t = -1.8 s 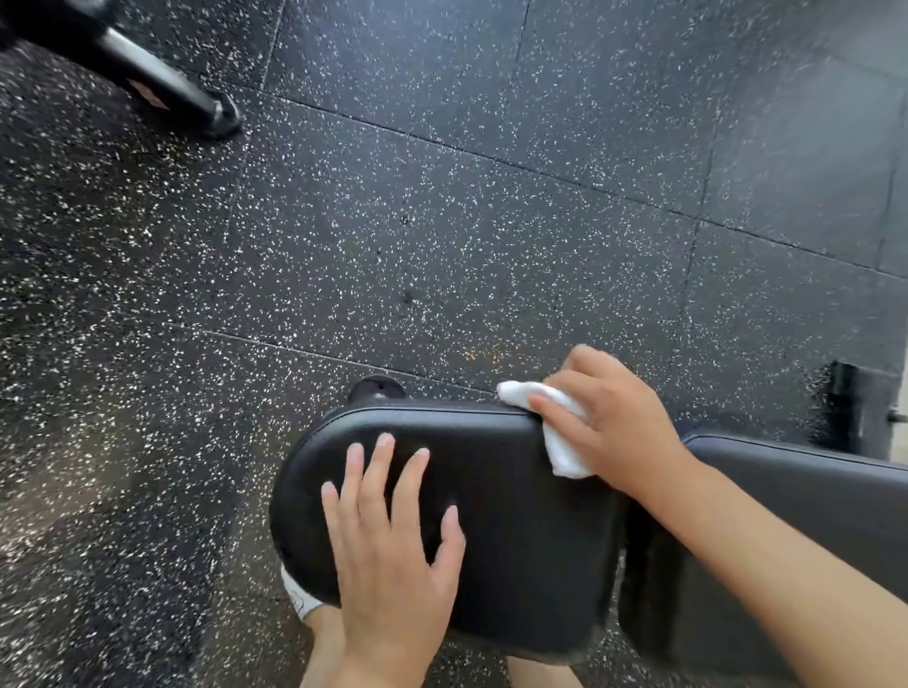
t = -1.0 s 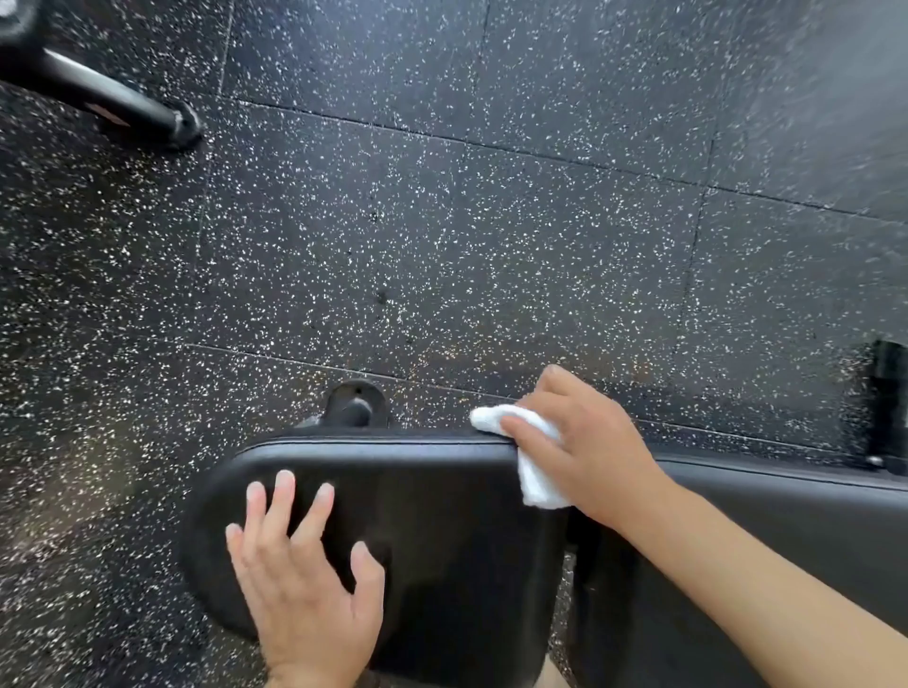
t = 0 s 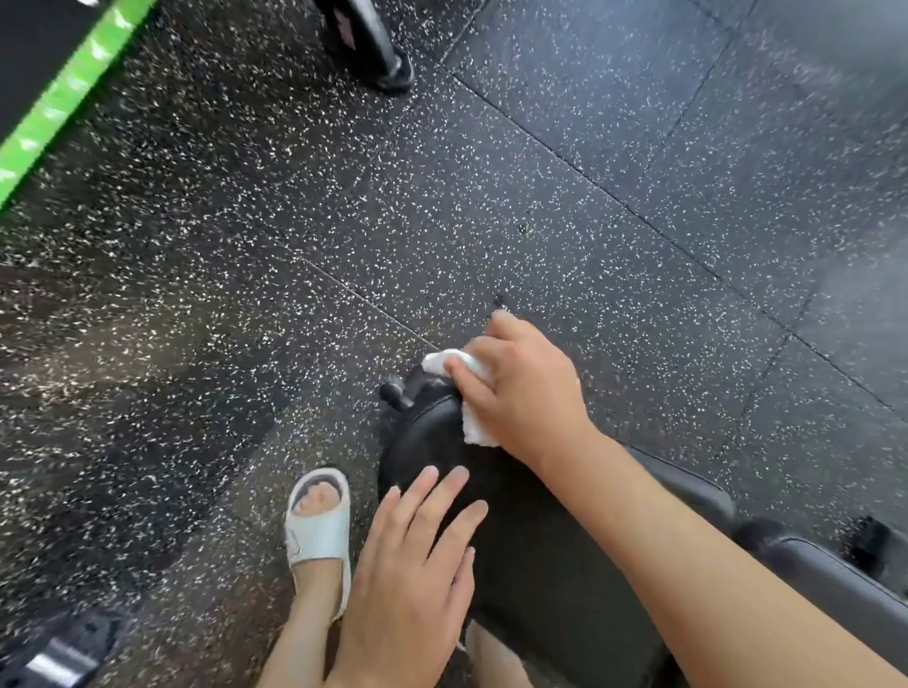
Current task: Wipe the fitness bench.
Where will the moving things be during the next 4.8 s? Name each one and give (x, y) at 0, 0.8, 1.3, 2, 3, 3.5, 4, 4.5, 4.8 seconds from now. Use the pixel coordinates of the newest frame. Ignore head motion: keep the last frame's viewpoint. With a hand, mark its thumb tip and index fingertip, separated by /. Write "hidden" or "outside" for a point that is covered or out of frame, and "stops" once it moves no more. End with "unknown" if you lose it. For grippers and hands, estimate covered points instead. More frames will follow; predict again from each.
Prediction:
white cleaning cloth: (468, 386) (424, 417) (603, 506) (640, 621) (615, 680) (542, 666) outside (487, 628) (542, 676)
left hand: (464, 546)/(479, 503) (366, 679)/(387, 641) (389, 514)/(415, 493) (615, 553)/(657, 541) (610, 545)/(669, 546) (607, 550)/(666, 554) stops
right hand: (449, 356)/(480, 378) (348, 461)/(373, 467) (600, 513)/(616, 527) (633, 636)/(643, 642) (601, 684)/outside (534, 669)/(535, 673) outside (487, 633)/(484, 631) (534, 683)/(522, 679)

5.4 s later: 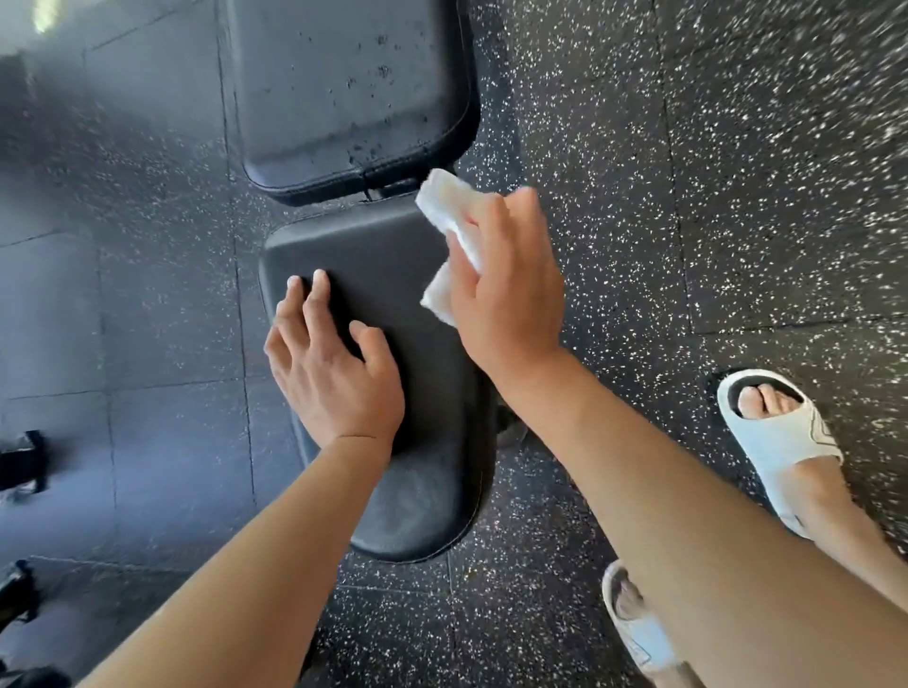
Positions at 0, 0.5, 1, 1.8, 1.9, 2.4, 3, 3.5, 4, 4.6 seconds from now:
white cleaning cloth: (451, 234) (389, 279) (369, 263) (363, 261) (384, 258) (307, 265) (323, 166) (332, 146) (281, 169) (364, 71)
left hand: (351, 328)/(320, 280) (357, 336)/(319, 285) (358, 329)/(305, 288) (360, 328)/(310, 299) (361, 329)/(309, 301) (330, 319)/(315, 300) (325, 238)/(296, 229) (323, 235)/(307, 233) stops
right hand: (462, 242)/(477, 231) (420, 298)/(407, 275) (372, 251)/(360, 244) (377, 247)/(365, 250) (401, 239)/(391, 245) (328, 254)/(321, 242) (338, 152)/(327, 149) (340, 116)/(329, 129) (286, 135)/(284, 150) (368, 52)/(337, 65)

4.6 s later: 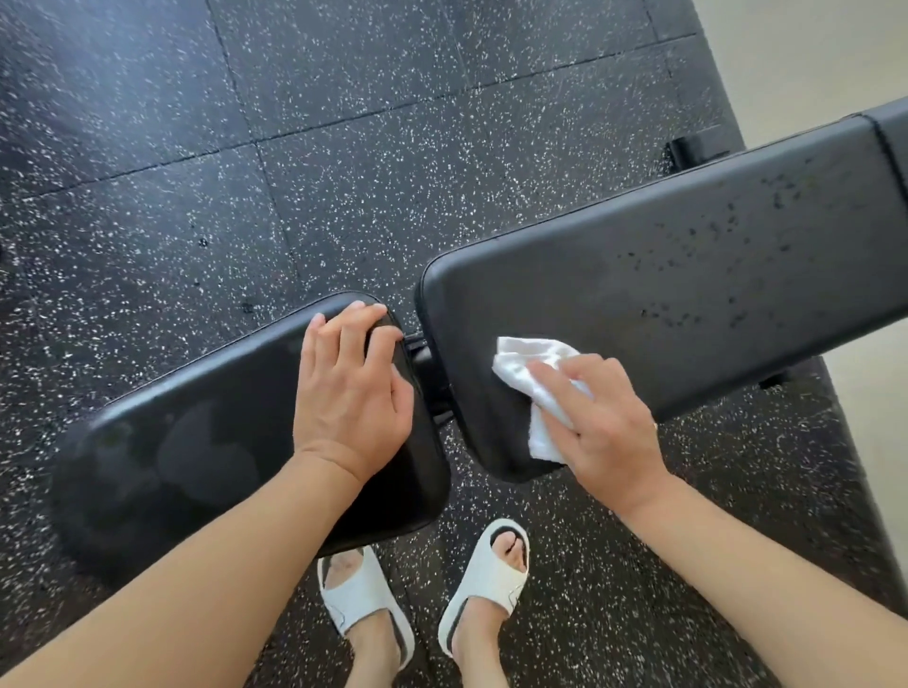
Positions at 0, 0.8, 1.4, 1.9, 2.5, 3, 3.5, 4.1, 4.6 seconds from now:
white cleaning cloth: (536, 383) (447, 345) (512, 351) (519, 269) (493, 247) (590, 233) (611, 238) (614, 265) (525, 335)
left hand: (386, 369)/(386, 340) (383, 368)/(390, 333) (480, 343)/(461, 295) (472, 346)/(457, 295) stops
right hand: (552, 384)/(539, 356) (471, 358)/(452, 336) (541, 366)/(521, 345) (532, 279)/(523, 264) (509, 259)/(500, 246) (603, 238)/(599, 223) (626, 249)/(616, 233) (633, 276)/(621, 255) (553, 343)/(535, 319)

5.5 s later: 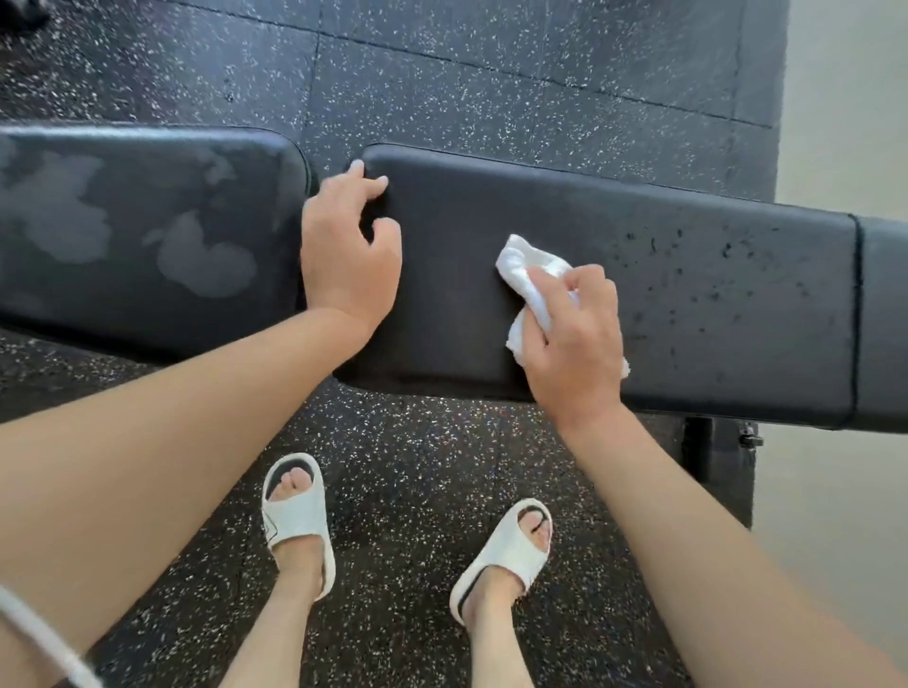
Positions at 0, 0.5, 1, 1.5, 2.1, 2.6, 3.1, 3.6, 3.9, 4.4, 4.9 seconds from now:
white cleaning cloth: (532, 287) (532, 282) (481, 311) (493, 171) (529, 171) (655, 230) (617, 253) (492, 305) (619, 312) (620, 220) (494, 164)
left hand: (372, 228)/(380, 184) (386, 216)/(386, 166) (409, 225)/(387, 176) stops
right hand: (546, 311)/(536, 276) (553, 305)/(542, 279) (491, 339)/(485, 302) (502, 198)/(501, 182) (534, 196)/(530, 177) (664, 247)/(667, 220) (634, 277)/(628, 251) (510, 335)/(508, 303) (622, 337)/(617, 302) (634, 237)/(637, 213) (509, 181)/(515, 167)

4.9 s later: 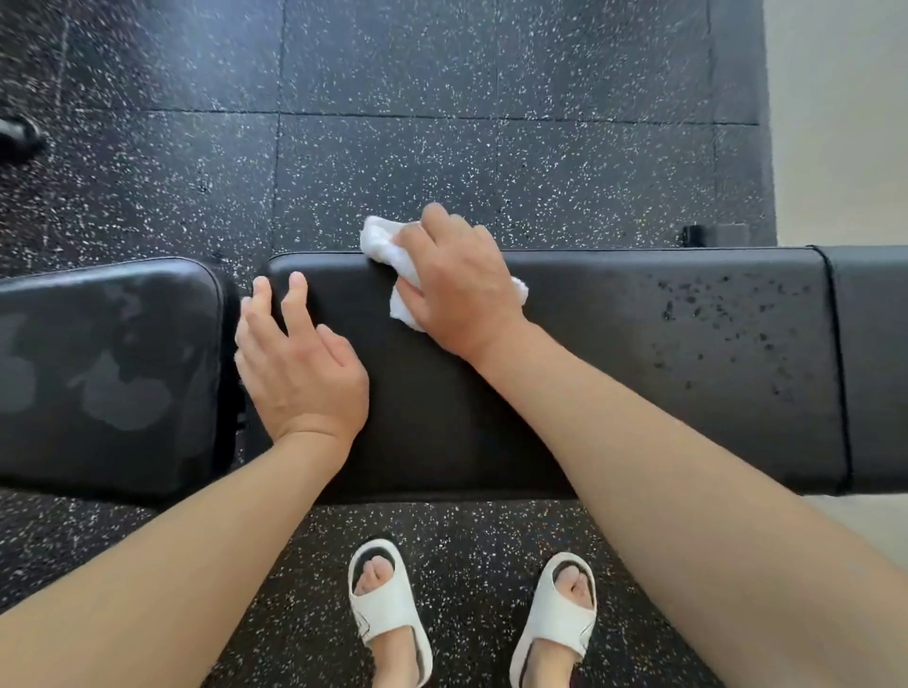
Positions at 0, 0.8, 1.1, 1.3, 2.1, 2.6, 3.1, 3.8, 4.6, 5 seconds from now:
white cleaning cloth: (397, 260) (461, 270) (576, 383) (511, 429) (753, 251) (761, 259) (783, 251) (654, 275) (782, 318) (697, 344)
left hand: (319, 334)/(288, 285) (319, 332)/(290, 282) (339, 351)/(323, 294) (435, 376)/(444, 325) (553, 329)/(549, 283) stops
right hand: (415, 274)/(421, 258) (478, 279)/(482, 261) (593, 407)/(595, 393) (530, 450)/(528, 442) (766, 268)/(763, 249) (777, 280)/(780, 272) (791, 266)/(777, 230) (678, 301)/(665, 286) (784, 346)/(796, 311) (714, 368)/(709, 345)

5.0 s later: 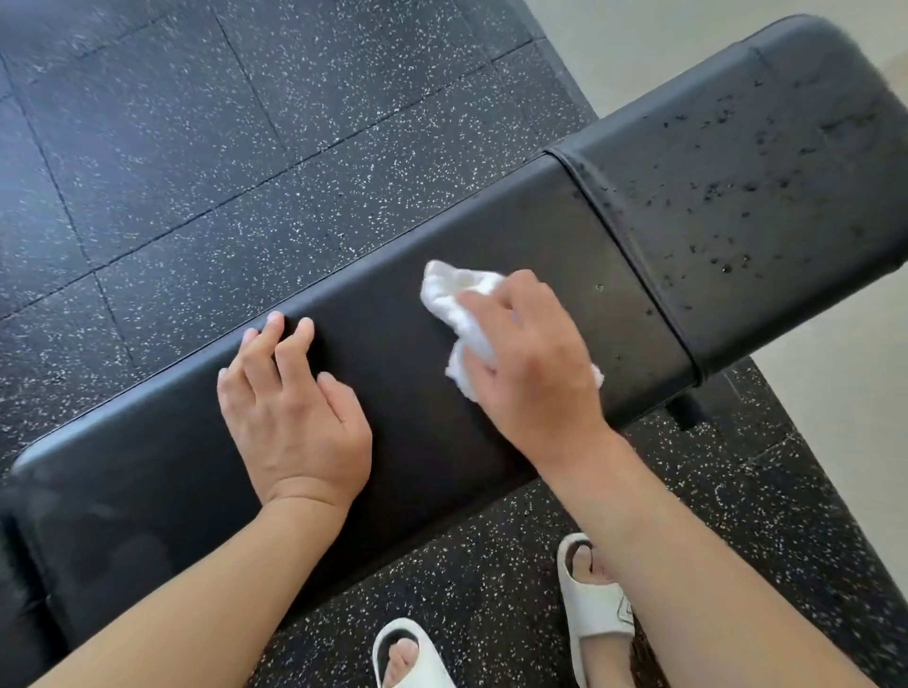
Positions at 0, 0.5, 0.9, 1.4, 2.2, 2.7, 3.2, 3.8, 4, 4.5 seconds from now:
white cleaning cloth: (464, 315) (371, 389) (597, 301) (473, 169) (442, 140) (511, 327) (368, 301) (304, 304) (300, 447) (215, 398)
left hand: (319, 379)/(297, 332) (313, 379)/(292, 333) (320, 378)/(295, 331) (319, 378)/(293, 332) (318, 378)/(294, 329) (320, 382)/(295, 333) (318, 378)/(298, 332) (308, 386)/(291, 332) (238, 515)/(242, 449) (136, 585)/(111, 534)
right hand: (492, 330)/(478, 309) (394, 411)/(385, 400) (608, 326)/(599, 292) (490, 169)/(493, 162) (460, 119)/(454, 122) (526, 330)/(510, 308) (399, 323)/(397, 308) (323, 315)/(311, 302) (329, 462)/(306, 442) (250, 419)/(211, 383)

